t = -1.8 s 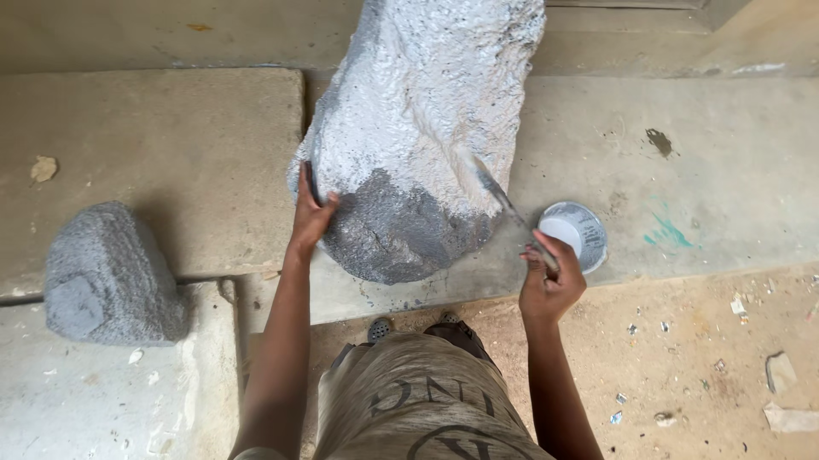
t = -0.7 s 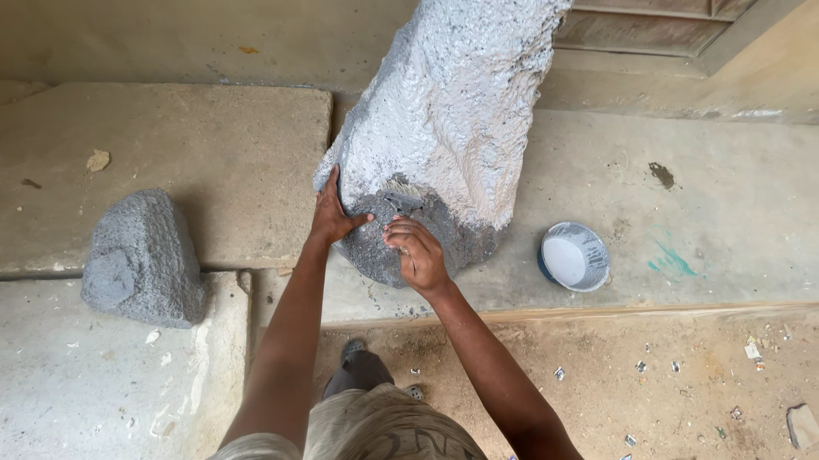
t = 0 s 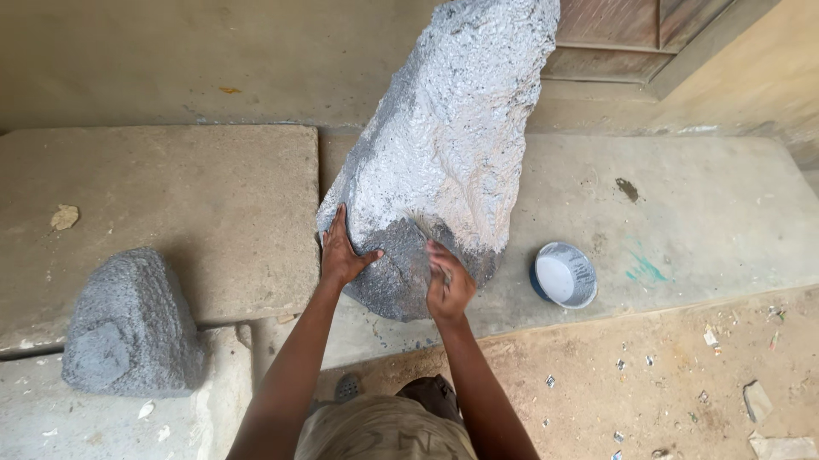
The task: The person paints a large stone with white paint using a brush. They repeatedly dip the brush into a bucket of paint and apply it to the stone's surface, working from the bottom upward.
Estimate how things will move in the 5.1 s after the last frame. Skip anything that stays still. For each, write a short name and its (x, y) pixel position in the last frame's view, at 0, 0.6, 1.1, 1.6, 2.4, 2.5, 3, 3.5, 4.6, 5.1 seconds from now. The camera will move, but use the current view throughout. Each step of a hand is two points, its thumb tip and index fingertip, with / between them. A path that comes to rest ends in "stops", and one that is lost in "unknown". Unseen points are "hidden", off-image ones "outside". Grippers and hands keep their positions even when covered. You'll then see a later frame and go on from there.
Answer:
paintbrush: (425, 238) (416, 234) (422, 232) (424, 222) (387, 195) (384, 190) (398, 189) (401, 208) (448, 275) (505, 285)
left hand: (384, 258)/(338, 203) (380, 251)/(335, 196) (378, 249)/(333, 195) (376, 244)/(328, 191) (378, 243)/(330, 189) (378, 244)/(331, 191) (382, 242)/(335, 188) (353, 234)/(331, 182) (377, 293)/(338, 243) (376, 287)/(336, 236)
right hand: (432, 261)/(428, 256) (423, 246)/(423, 240) (425, 240)/(425, 233) (426, 238)/(424, 228) (397, 189)/(392, 182) (394, 183)/(390, 176) (410, 176)/(411, 171) (410, 207)/(412, 201) (488, 292)/(485, 289) (543, 313)/(538, 308)

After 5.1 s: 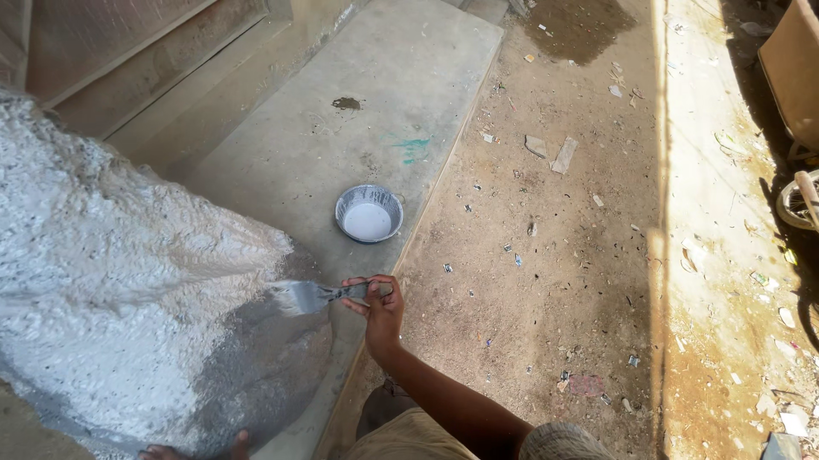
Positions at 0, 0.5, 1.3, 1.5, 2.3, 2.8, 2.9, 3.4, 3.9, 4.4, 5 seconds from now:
paintbrush: (328, 294) (393, 210) (376, 224) (378, 228) (411, 228) (401, 233) (411, 234) (328, 273) (249, 357) (248, 372) (204, 413)
left hand: (242, 415)/(141, 437) (239, 391)/(146, 408) outside outside outside outside outside outside (238, 447)/outside (248, 428)/(146, 451) (251, 425)/(152, 448)
right hand: (374, 280)/(368, 280) (432, 206)/(426, 206) (394, 212)/(389, 227) (394, 213)/(391, 227) (439, 213)/(428, 224) (429, 216)/(420, 227) (438, 217)/(428, 229) (367, 249)/(360, 252) (286, 339)/(275, 332) (287, 361)/(280, 349) (247, 394)/(237, 385)

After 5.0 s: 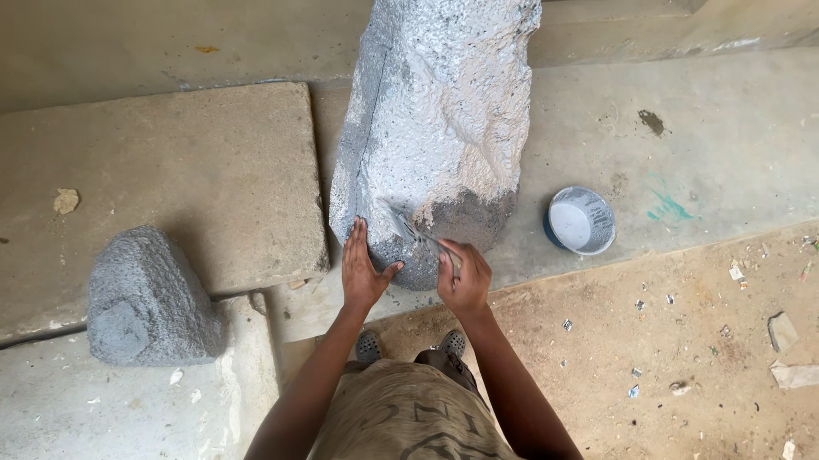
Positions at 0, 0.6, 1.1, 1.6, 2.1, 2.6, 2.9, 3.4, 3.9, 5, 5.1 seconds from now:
paintbrush: (417, 234) (408, 238) (427, 248) (420, 242) (449, 243) (444, 246) (443, 251) (441, 249) (456, 245) (479, 235) (482, 233)
right hand: (445, 250)/(446, 239) (434, 255)/(435, 243) (450, 266)/(447, 257) (442, 256)/(442, 247) (482, 264)/(481, 252) (479, 274)/(472, 260) (475, 279)/(470, 261) (478, 271)/(475, 258) (488, 269)/(485, 252) (503, 257)/(503, 242) (507, 257)/(507, 241)

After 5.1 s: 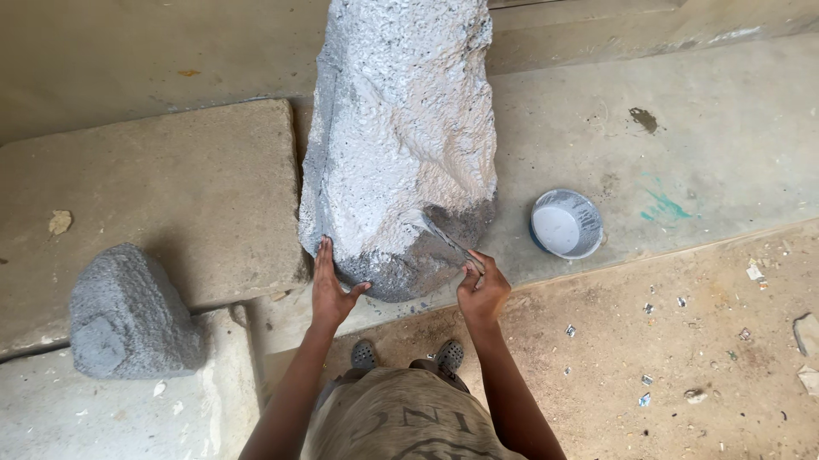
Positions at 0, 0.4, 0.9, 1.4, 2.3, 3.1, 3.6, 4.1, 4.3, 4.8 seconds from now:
paintbrush: (453, 244) (438, 256) (449, 250) (455, 237) (454, 233) (453, 236) (441, 241) (429, 246) stops
left hand: (372, 287)/(324, 239) (372, 289)/(326, 240) (372, 289)/(325, 241) (366, 284)/(318, 236) (352, 287)/(304, 238) (343, 290)/(294, 241) (345, 290)/(294, 241) (346, 290)/(298, 242) stops
right hand: (480, 268)/(478, 252) (466, 274)/(462, 261) (482, 267)/(479, 253) (488, 256)/(487, 245) (485, 254)/(481, 240) (485, 261)/(479, 246) (468, 268)/(465, 252) (439, 272)/(441, 258) stops

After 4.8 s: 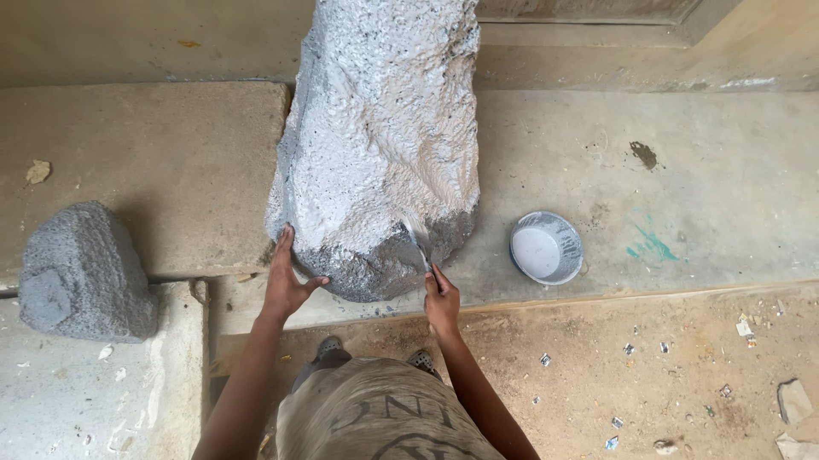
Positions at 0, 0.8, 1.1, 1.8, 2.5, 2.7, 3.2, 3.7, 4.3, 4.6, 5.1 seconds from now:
paintbrush: (421, 250) (421, 261) (402, 254) (439, 247) (431, 254) (432, 257) (427, 258) (443, 265) (458, 278) stops
left hand: (329, 284)/(289, 226) (330, 283)/(288, 225) (324, 280)/(283, 222) (321, 286)/(280, 228) (322, 290)/(282, 233) (322, 289)/(281, 233) (323, 288)/(282, 232) (324, 288)/(282, 232) (340, 291)/(303, 238) (347, 295)/(314, 243) (351, 292)/(318, 240)
right hand: (426, 275)/(430, 261) (426, 279)/(423, 272) (417, 280)/(416, 269) (455, 261)/(451, 258) (449, 272)/(445, 270) (445, 277)/(443, 271) (444, 275)/(442, 269) (460, 299)/(463, 288) (497, 282)/(482, 284) (486, 286)/(468, 286) (494, 287)/(478, 288)

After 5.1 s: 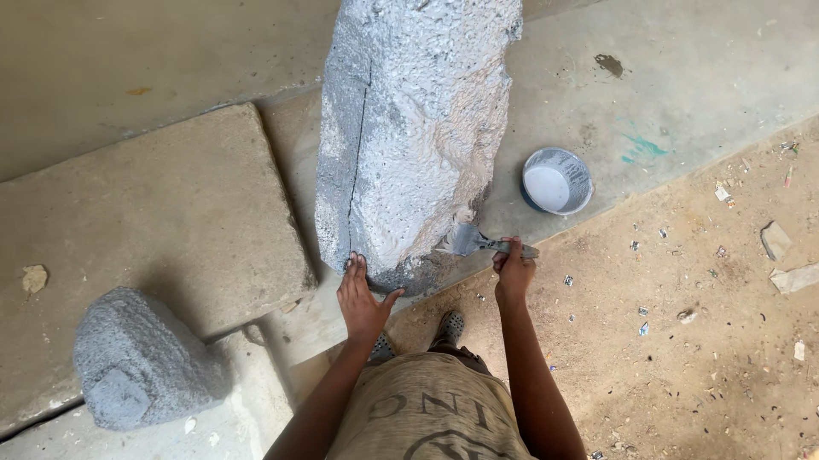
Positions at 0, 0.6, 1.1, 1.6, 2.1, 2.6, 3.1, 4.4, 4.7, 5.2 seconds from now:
paintbrush: (486, 243) (505, 226) (487, 224) (482, 226) (493, 226) (483, 226) (493, 223) (573, 214) (586, 230) (600, 231)
left hand: (405, 288)/(358, 253) (397, 290)/(348, 255) (387, 294)/(339, 260) (380, 298)/(329, 265) (379, 299)/(328, 266) (380, 302)/(324, 269) (378, 306)/(323, 275) (351, 320)/(289, 295) (356, 317)/(294, 291) (354, 324)/(302, 294)
right hand: (527, 239)/(513, 245) (530, 226)/(517, 230) (517, 221)/(506, 222) (509, 224)/(501, 226) (512, 222)/(506, 224) (511, 221)/(502, 223) (523, 217)/(514, 220) (597, 213)/(581, 211) (612, 232)/(596, 228) (614, 238)/(605, 231)

